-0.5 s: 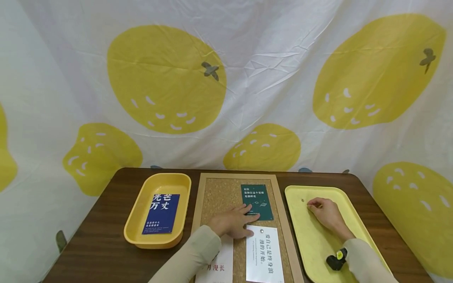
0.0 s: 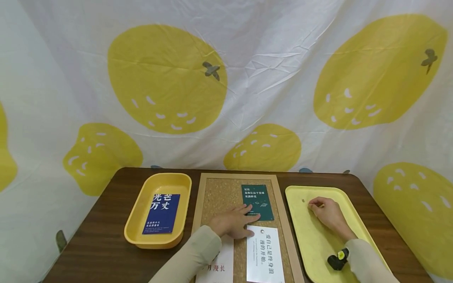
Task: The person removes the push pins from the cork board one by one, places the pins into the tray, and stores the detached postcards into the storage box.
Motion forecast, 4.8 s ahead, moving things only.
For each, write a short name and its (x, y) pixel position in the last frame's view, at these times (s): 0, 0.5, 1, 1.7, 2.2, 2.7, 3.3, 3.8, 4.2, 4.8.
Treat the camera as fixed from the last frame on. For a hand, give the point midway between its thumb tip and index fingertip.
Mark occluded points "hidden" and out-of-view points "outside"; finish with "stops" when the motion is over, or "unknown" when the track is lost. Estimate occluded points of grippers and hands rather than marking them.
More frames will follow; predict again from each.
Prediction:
right hand: (307, 201) (304, 195) (290, 192) (276, 190) (268, 188) (265, 188) (264, 183) stops

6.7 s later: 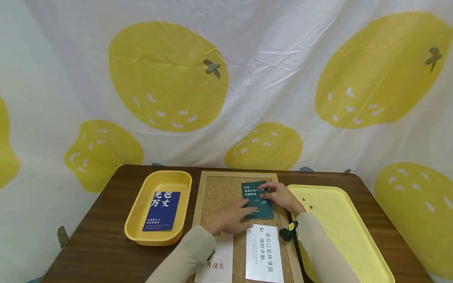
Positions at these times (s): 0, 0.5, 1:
left hand: (257, 212) (250, 201) (234, 191)

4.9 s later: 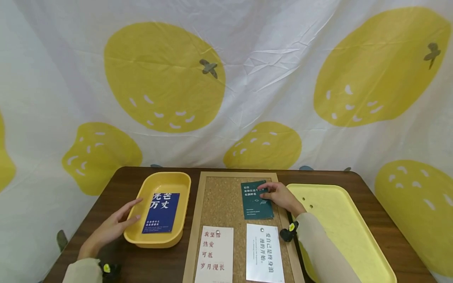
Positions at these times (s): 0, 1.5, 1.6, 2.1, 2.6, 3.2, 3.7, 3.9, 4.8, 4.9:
dark green postcard: (257, 200) (257, 200) (257, 200) (259, 197) (259, 195) (255, 192) (248, 190) (245, 189) (228, 190) (226, 190)
right hand: (259, 190) (259, 190) (259, 189) (261, 186) (263, 183) (258, 181) (252, 178) (249, 177) (234, 178) (232, 178)

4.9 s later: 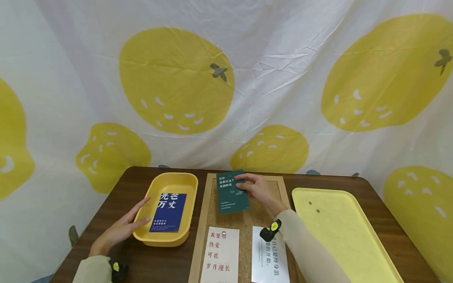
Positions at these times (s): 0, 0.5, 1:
dark green postcard: (232, 192) (223, 192) (212, 193)
right hand: (238, 179) (227, 180) (219, 180)

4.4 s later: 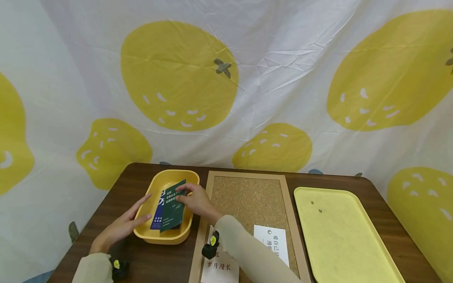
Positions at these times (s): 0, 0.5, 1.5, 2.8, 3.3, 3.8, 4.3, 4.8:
right hand: (182, 191) (181, 191) (181, 190) (185, 188) (187, 190) (193, 188) (198, 188) (205, 191)

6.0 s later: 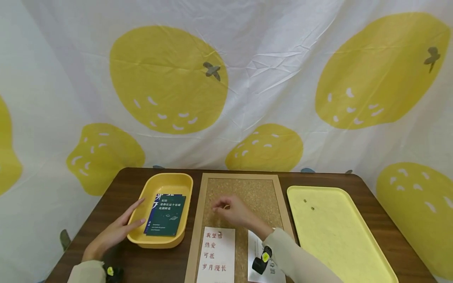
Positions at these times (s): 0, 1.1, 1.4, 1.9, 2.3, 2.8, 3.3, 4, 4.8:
right hand: (217, 206) (222, 228) stops

